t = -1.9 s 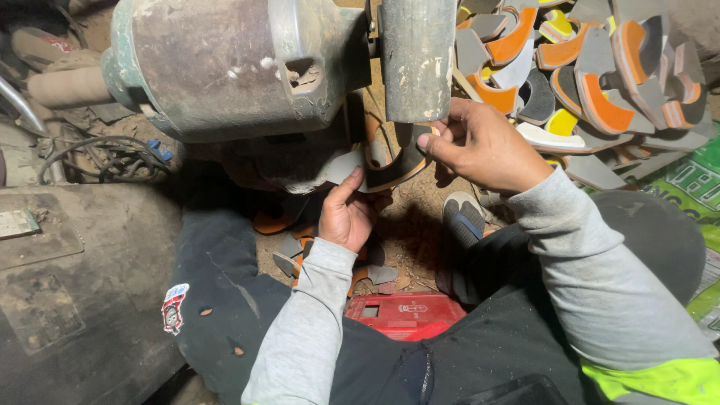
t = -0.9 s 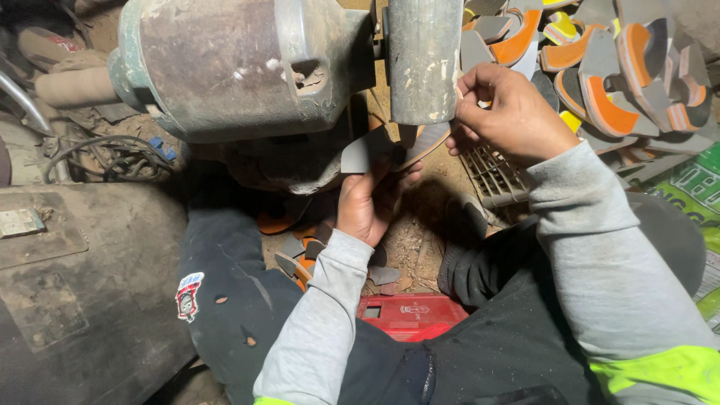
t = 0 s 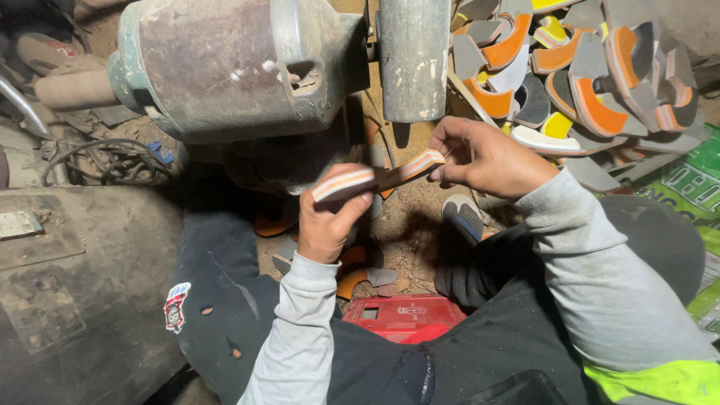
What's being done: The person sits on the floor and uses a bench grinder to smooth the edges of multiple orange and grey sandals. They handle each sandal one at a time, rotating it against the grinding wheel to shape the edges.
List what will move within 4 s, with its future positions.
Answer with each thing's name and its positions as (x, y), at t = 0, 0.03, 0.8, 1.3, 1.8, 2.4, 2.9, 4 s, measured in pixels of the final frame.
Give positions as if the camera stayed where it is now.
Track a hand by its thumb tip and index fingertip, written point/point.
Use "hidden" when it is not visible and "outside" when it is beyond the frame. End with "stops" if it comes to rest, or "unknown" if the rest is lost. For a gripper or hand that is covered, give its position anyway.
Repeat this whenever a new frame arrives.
curved grey and orange sandal sole piece: (380, 180) (381, 179) (394, 161) (380, 172) (381, 175) (375, 191) (399, 189) (402, 156)
left hand: (368, 201)/(368, 182) (369, 201)/(369, 182) (370, 171)/(373, 151) (357, 177)/(353, 160) (356, 174)/(354, 158) (347, 186)/(349, 168) (384, 198)/(387, 185) (377, 167)/(396, 152)
right hand: (437, 170)/(434, 156) (438, 170)/(436, 155) (445, 124)/(448, 110) (422, 139)/(427, 123) (435, 143)/(441, 134) (422, 174)/(428, 160) (447, 151)/(444, 139) (445, 83)/(451, 96)

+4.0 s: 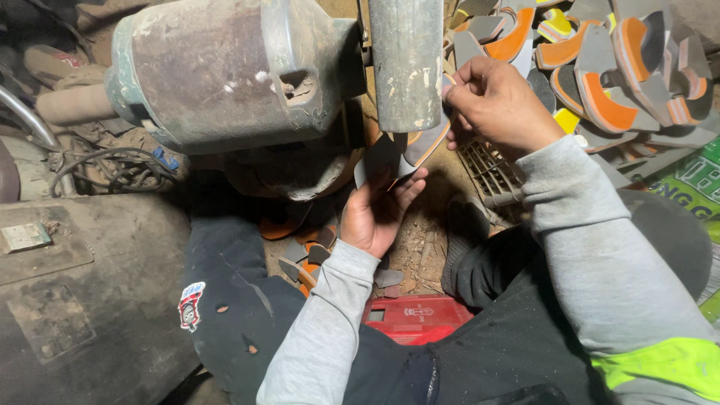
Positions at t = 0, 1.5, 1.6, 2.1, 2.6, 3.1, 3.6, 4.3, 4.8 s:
curved grey and orange sandal sole piece: (403, 160) (385, 182) (384, 186) (406, 177) (397, 165) (398, 159) (384, 169) (394, 203) (433, 241)
left hand: (378, 171)/(397, 155) (352, 183)/(366, 175) (353, 187)/(365, 177) (395, 220)/(393, 192) (393, 191)/(389, 173) (397, 182)/(393, 166) (372, 192)/(368, 179) (381, 237)/(381, 218) (443, 283)/(450, 259)
right hand: (444, 85)/(451, 97) (418, 148)/(432, 143) (419, 157)/(434, 151) (449, 143)/(443, 114) (431, 138)/(435, 96) (427, 121)/(434, 77) (414, 147)/(423, 115) (416, 188)/(415, 159) (454, 213)/(441, 171)

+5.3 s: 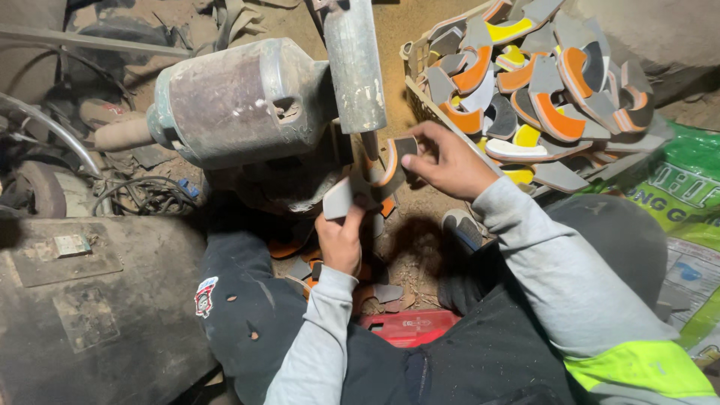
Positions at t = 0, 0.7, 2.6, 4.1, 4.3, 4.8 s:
curved grey and orange sandal sole piece: (371, 189) (358, 185) (303, 233) hidden hidden hidden
curved grey sandal sole piece with orange-striped edge: hidden hidden hidden (438, 186) (457, 169) (436, 174)
left hand: (359, 202)/(359, 195) (336, 191)/(334, 177) (323, 232)/(323, 229) (471, 221)/(424, 193) (455, 226)/(433, 204) (455, 192)/(465, 200)
right hand: (407, 162)/(405, 144) (389, 162)/(396, 147) (514, 121)/(522, 104) (422, 171)/(428, 144) (438, 142)/(440, 136) (409, 133)/(406, 129)

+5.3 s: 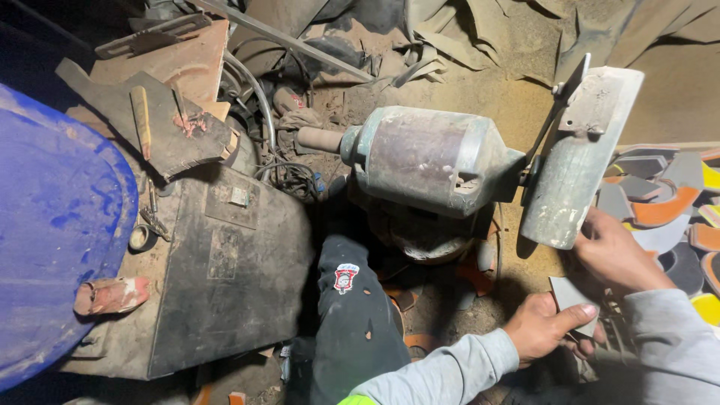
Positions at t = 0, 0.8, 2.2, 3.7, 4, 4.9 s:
curved grey sandal sole piece with orange-striped edge: (579, 281) (578, 284) (579, 287) (560, 289) stops
left hand: (589, 309)/(593, 325) (589, 319)/(592, 335) (587, 318)/(594, 330) (609, 329)/(604, 311) (617, 342)/(608, 320) (606, 336)/(603, 317)
right hand: (562, 226)/(559, 212) (556, 230)/(550, 213) (553, 224)/(546, 203) (544, 275)/(553, 233) (554, 276)/(562, 240) (545, 265)/(553, 231)

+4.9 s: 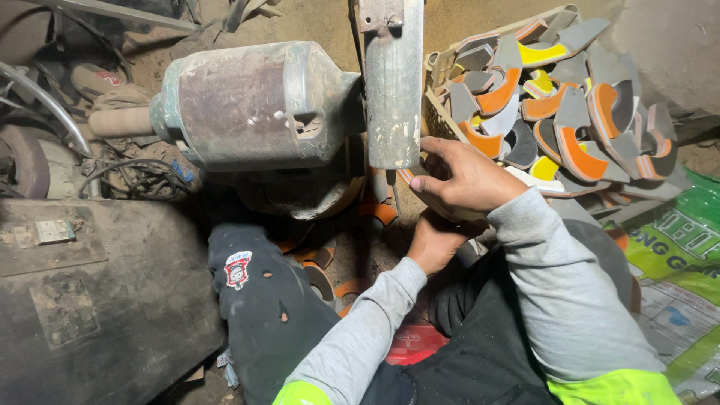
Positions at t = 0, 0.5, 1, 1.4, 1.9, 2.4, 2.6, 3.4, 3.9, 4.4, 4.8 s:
curved grey sandal sole piece with orange-striped edge: (436, 202) (432, 204) (418, 199) (411, 193) (410, 184) (410, 178) (410, 178) (432, 201) (450, 195) (439, 197) (435, 196)
left hand: (481, 227)/(476, 210) (461, 232)/(462, 217) (439, 228)/(441, 228) (425, 221)/(436, 221) (416, 212)/(434, 209) (414, 202)/(431, 199) (414, 205)/(433, 203) (473, 239)/(456, 216) (473, 237)/(445, 223) (476, 228)/(462, 209) (475, 230)/(465, 212)
right hand: (414, 184)/(414, 148) (406, 173)/(403, 144) (413, 154)/(416, 140) (423, 145)/(421, 137) (413, 136)/(423, 134) (409, 125)/(421, 129) (409, 129)/(422, 132) (430, 183)/(414, 161) (452, 176)/(427, 163) (417, 177)/(414, 157) (410, 174)/(408, 157)

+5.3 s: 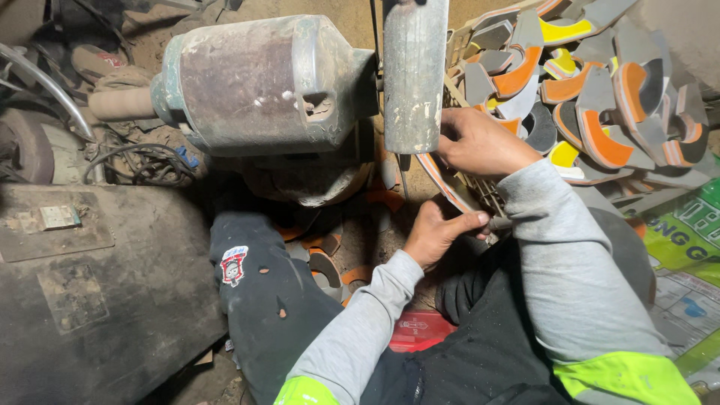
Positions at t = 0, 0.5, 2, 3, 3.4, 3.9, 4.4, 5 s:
curved grey sandal sole piece with orange-striped edge: (440, 182) (429, 173) (466, 201) (443, 176) (436, 170) (435, 167) (434, 171) (430, 175)
left hand: (483, 218)/(483, 219) (439, 195)/(451, 203) (481, 273)/(471, 233) (507, 206)/(513, 192) (508, 200)/(518, 181) (502, 203)/(508, 185) (480, 215)/(489, 197) (454, 209)/(456, 188)
right hand: (428, 139)/(428, 134) (421, 128)/(432, 117) (466, 175)/(454, 159) (435, 171)/(428, 130) (432, 163)/(443, 141) (430, 154)/(437, 125) (435, 144)/(435, 106) (432, 120)/(445, 113)

